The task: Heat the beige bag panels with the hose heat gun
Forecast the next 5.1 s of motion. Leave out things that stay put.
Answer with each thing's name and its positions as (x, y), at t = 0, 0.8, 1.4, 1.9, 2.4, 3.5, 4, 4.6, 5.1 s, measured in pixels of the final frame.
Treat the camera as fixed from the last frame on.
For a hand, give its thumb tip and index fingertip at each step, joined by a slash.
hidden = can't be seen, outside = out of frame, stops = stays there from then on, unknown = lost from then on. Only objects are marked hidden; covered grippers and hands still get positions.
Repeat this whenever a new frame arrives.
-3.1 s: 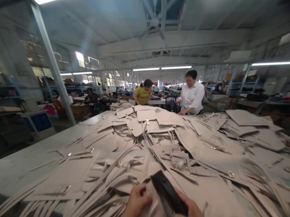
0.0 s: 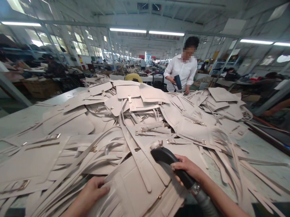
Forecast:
black hose heat gun: (171, 162) (168, 143) (135, 182) (168, 196) (204, 211) (192, 192) (198, 207) (183, 210) (202, 211)
beige bag panel with straps: (134, 190) (132, 192) (133, 204) (125, 128) (149, 160) (149, 163) (151, 168) stops
left hand: (111, 189)/(111, 193) (109, 186)/(109, 187) (117, 187)/(116, 186) (149, 140)/(147, 141) (147, 180)/(156, 167) (153, 194)/(154, 181) (167, 195)/(167, 203) (156, 191)/(163, 198) (171, 200)/(171, 194)
right hand: (173, 167)/(169, 162) (165, 142)/(165, 137) (138, 202)/(132, 172) unknown

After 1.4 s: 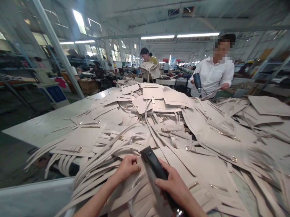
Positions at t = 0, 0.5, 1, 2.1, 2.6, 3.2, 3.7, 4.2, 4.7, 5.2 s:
black hose heat gun: (156, 168) (186, 190) outside (211, 199) (217, 216) (199, 212) outside outside outside outside
beige bag panel with straps: (152, 187) (157, 120) (167, 156) (168, 158) (168, 164) stops
left hand: (140, 168)/(139, 168) (176, 132)/(172, 134) (164, 173)/(174, 164) (169, 186)/(171, 175) (183, 192)/(182, 201) (172, 185)/(178, 194) (187, 199)/(187, 195) (187, 200)/(188, 199) (180, 189)/(182, 190) (174, 185)/(183, 190)

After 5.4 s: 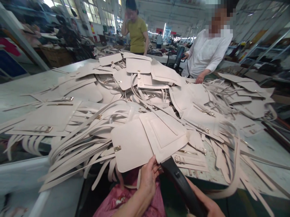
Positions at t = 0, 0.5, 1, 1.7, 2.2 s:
black hose heat gun: (180, 182) (177, 178) (186, 164) (201, 166) (198, 160)
beige bag panel with straps: (148, 140) (148, 139) (148, 140) (136, 143) (132, 141)
left hand: (156, 157)/(158, 157) (150, 155)/(159, 159) (156, 155)/(159, 156) (137, 159)/(136, 153) (143, 159)/(141, 156)
right hand: (187, 211)/(181, 179) (189, 201)/(172, 170) (188, 181)/(190, 159) (199, 170)/(197, 161) (196, 162)/(194, 159)

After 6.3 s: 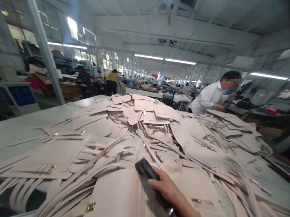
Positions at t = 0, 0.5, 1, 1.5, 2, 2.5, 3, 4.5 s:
black hose heat gun: (150, 175) (195, 200) outside outside (227, 195) (212, 180) (210, 172) (170, 155)
beige bag panel with straps: hidden (156, 111) (188, 131) stops

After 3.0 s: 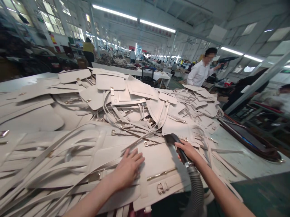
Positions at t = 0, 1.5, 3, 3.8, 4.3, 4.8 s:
black hose heat gun: (178, 146) (137, 141) outside (243, 208) (197, 196) (162, 186)
beige bag panel with straps: (138, 169) (138, 169) (138, 169) (155, 149) (133, 175) (130, 178)
left hand: (136, 173)/(145, 161) (133, 170)/(132, 154) (140, 213)/(153, 195) (136, 129)/(132, 137) (122, 154)/(117, 162) (124, 159)/(120, 161)
right hand: (175, 144)/(174, 145) (134, 143)/(133, 141) outside/(176, 211) (238, 204)/(230, 191) unknown

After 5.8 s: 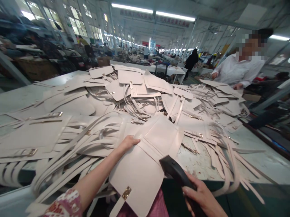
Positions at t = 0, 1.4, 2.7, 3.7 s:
black hose heat gun: (178, 174) (168, 146) (190, 160) (170, 128)
beige bag panel with straps: (146, 158) (150, 157) (131, 155) (136, 149)
left hand: (142, 141)/(139, 143) (146, 137)/(145, 139) (173, 161)/(175, 162) (160, 146)/(163, 137)
right hand: (183, 187)/(180, 170) (167, 151)/(169, 139) (192, 161)/(186, 155) (168, 128)/(168, 129)

